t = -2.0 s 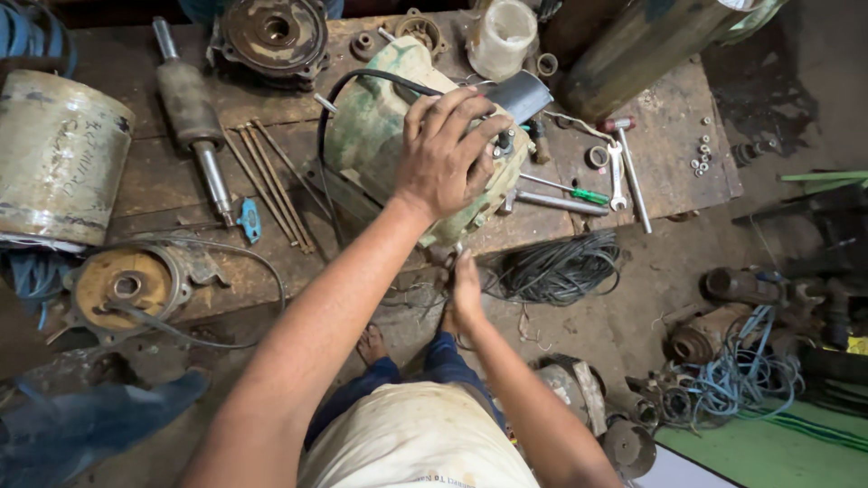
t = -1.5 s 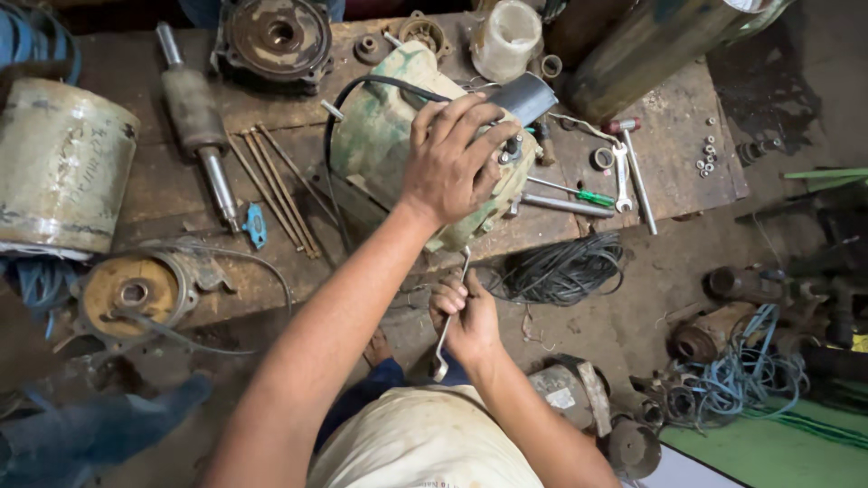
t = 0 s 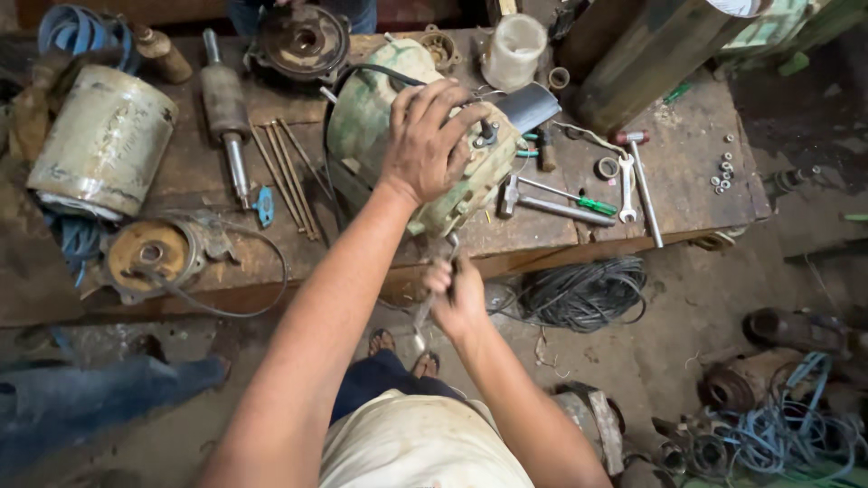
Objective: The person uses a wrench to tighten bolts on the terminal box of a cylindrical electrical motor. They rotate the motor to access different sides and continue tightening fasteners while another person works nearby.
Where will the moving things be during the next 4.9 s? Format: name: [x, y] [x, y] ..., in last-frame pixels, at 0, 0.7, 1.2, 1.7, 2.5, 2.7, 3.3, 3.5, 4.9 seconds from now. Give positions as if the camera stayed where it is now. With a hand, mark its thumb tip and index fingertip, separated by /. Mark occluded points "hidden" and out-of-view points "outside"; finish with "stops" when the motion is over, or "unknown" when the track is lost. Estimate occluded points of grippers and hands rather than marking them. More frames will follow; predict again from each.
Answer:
pale green electric motor: [414, 140] [416, 138] [416, 140] [415, 135] [413, 140] [415, 137] [415, 138] [416, 139] [391, 131]
long offset ring wrench: [434, 291] [462, 264] [434, 301] [465, 267] [451, 282] [455, 293] [454, 259] [423, 286] hidden
left hand: [468, 140]/[484, 107] [465, 140]/[483, 107] [465, 140]/[484, 106] [464, 139]/[483, 106] [463, 139]/[482, 106] [465, 141]/[482, 106] [464, 135]/[480, 84] [464, 138]/[474, 75] [486, 252]/[466, 266]
right hand: [459, 245]/[450, 255] [465, 238]/[459, 248] [465, 255]/[448, 261] [473, 252]/[455, 266] [475, 251]/[465, 254] [477, 277]/[467, 277] [455, 246]/[447, 242] [450, 251]/[434, 255] [448, 265]/[451, 258]

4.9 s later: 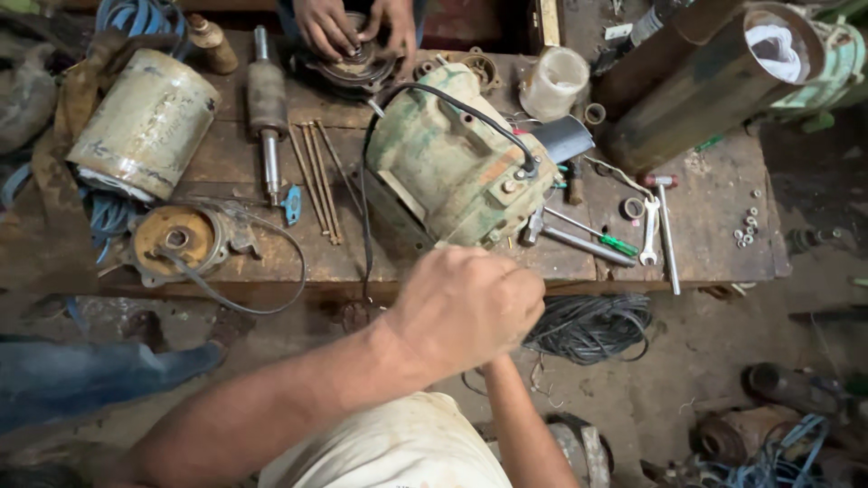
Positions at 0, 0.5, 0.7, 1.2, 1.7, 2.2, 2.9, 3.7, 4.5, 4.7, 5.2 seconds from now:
pale green electric motor: [450, 163] [450, 163] [450, 163] [446, 158] [445, 159] [441, 154] [440, 158] [445, 158] [444, 166] [442, 165] [418, 143]
long offset ring wrench: hidden hidden [469, 284] [469, 320] [477, 285] [470, 285] [484, 306] [469, 279] [472, 303] [470, 290] [475, 276]
left hand: [532, 293]/[511, 304] [532, 249]/[518, 265] [548, 175]/[539, 136] [532, 177]/[533, 145] [528, 176]/[532, 148] stops
right hand: [467, 287]/[471, 280] [468, 270]/[465, 273] [477, 269]/[460, 276] [507, 294]/[490, 299] [482, 268]/[471, 271] [479, 271]/[461, 278] [501, 273]/[488, 282] [475, 261]/[458, 268] [494, 269]/[473, 282] [485, 258]/[464, 270] [479, 251]/[462, 256]

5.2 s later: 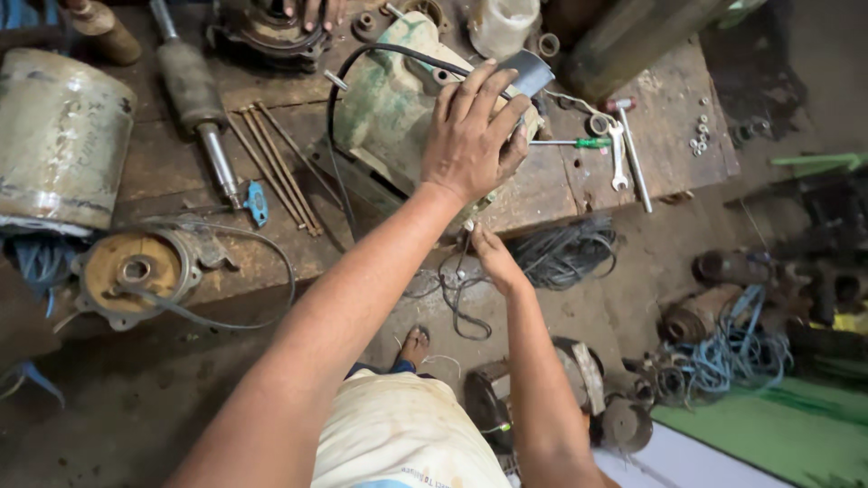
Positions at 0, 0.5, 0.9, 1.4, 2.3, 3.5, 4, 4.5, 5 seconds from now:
long offset ring wrench: [472, 239] [451, 283] [459, 249] [460, 246] hidden [466, 267] [444, 256] [434, 264] [445, 265]
left hand: [520, 132]/[521, 98] [520, 140]/[524, 111] [522, 140]/[527, 112] [519, 142]/[526, 113] [523, 155]/[523, 119] [517, 148]/[527, 127] [521, 146]/[529, 123] [519, 157]/[523, 118] [517, 156]/[535, 131]
right hand: [472, 214]/[452, 221] [470, 265]/[452, 277] [470, 228]/[450, 239] [468, 221]/[447, 231] [375, 292]/[394, 287] [460, 275]/[482, 250] [438, 245]/[469, 225] [405, 264]/[428, 261] [361, 271]/[381, 261]

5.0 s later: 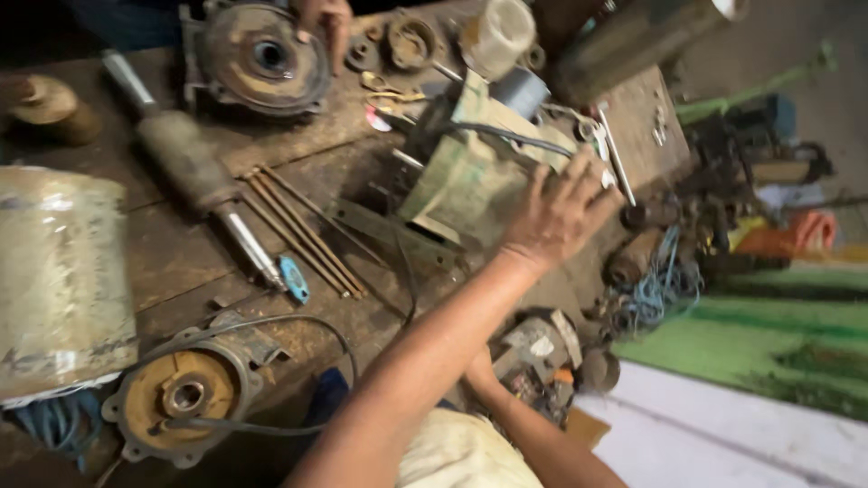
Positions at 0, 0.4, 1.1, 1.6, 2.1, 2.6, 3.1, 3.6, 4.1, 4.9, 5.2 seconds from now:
pale green electric motor: [491, 179] [506, 172] [538, 185] [552, 194] [548, 195] [538, 193] [512, 176] [515, 177] [510, 170] [519, 170] [563, 205]
long offset ring wrench: [502, 304] [513, 304] [543, 312] [531, 275] [516, 283] [513, 284] hidden hidden hidden hidden [517, 297]
left hand: [597, 214]/[613, 190] [617, 189]/[630, 157] [610, 204]/[624, 178] [617, 205]/[627, 181] [616, 203]/[628, 180] [611, 207]/[620, 185] [591, 255]/[595, 217] [592, 246]/[588, 229] [588, 250]/[584, 231] [589, 249]/[593, 228] [602, 271]/[614, 247]
right hand: [425, 329]/[435, 311] [484, 358]/[488, 356] [560, 295]/[540, 292] [546, 259]/[524, 247] [527, 275]/[500, 271] [524, 269]/[489, 283] [516, 266]/[487, 289] [501, 265]/[493, 254] [490, 261]/[482, 256] [507, 270]/[479, 290] [538, 272]/[506, 287]

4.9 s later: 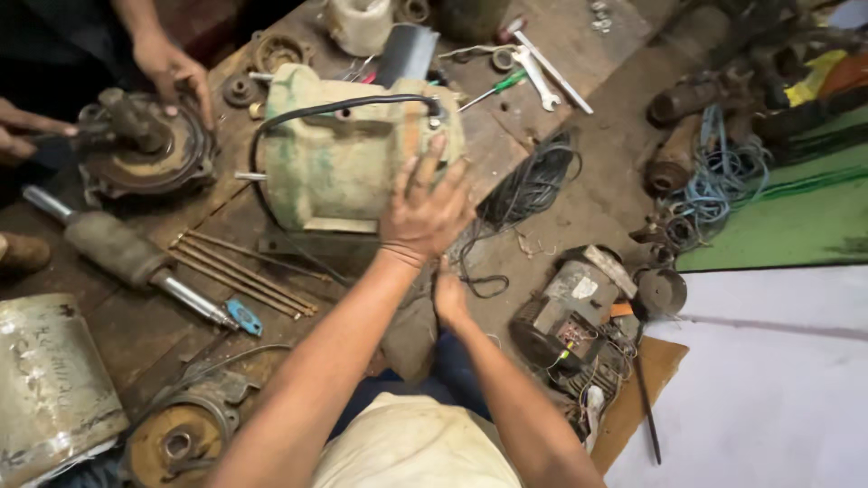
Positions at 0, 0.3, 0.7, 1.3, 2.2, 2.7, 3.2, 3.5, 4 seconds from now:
pale green electric motor: [358, 152] [368, 176] [381, 149] [364, 154] [352, 168] [355, 165] [368, 169] [371, 175] [367, 177]
long offset ring wrench: hidden [452, 266] [529, 173] [517, 7] [509, 48] [503, 43] [523, 17] [545, 75] [519, 96]
left hand: [470, 199]/[467, 176] [455, 226]/[452, 198] [458, 123]/[450, 104] [466, 99]/[455, 93] [473, 106]/[456, 105] [473, 108]/[458, 102] [429, 204]/[424, 181] [459, 226]/[447, 199] [472, 219]/[448, 197]
right hand: [439, 242]/[430, 269] [465, 234]/[436, 260] [531, 171]/[531, 173] [515, 57]/[506, 53] [576, 5]/outside [543, 32]/outside [502, 93]/[493, 87] [538, 156]/[517, 155] [514, 178]/[489, 175]

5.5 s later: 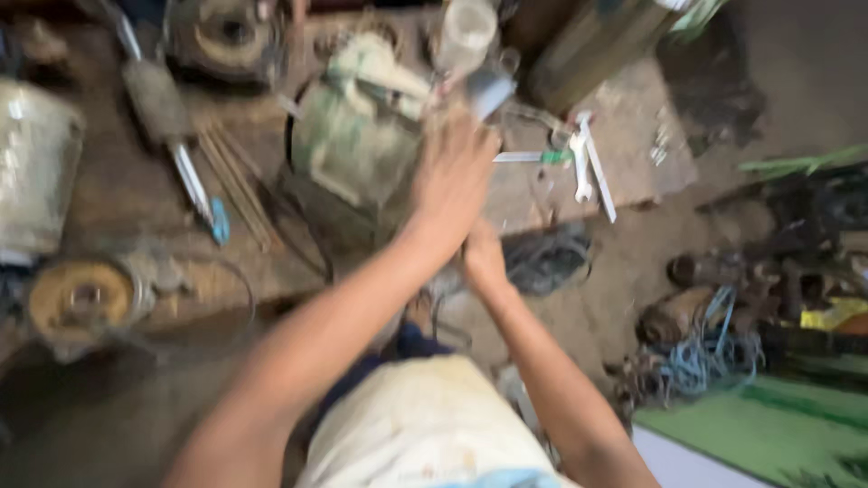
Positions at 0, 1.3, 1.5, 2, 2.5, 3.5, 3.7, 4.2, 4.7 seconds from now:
pale green electric motor: [380, 142] [382, 163] [382, 163] [382, 163] [382, 163] [384, 166] [384, 158] [400, 166] [380, 167]
long offset ring wrench: hidden [372, 324] [389, 319] [474, 215] [401, 282] [461, 292] [464, 272] [468, 240] [470, 222]
left hand: [485, 157]/[486, 123] [311, 362]/[319, 322] [309, 370]/[383, 334] [544, 196]/[532, 183] [385, 329]/[402, 300] [471, 382]/[439, 376] [591, 211]/[558, 235] [655, 106]/[594, 131] [558, 169]/[537, 162]
right hand: [460, 231]/[459, 211] [387, 296]/[365, 326] [414, 280]/[394, 320] [606, 291]/[595, 301] [567, 289]/[560, 300] [463, 125]/[432, 121] [479, 116]/[438, 128] [569, 72]/[495, 87] [511, 156]/[523, 122]

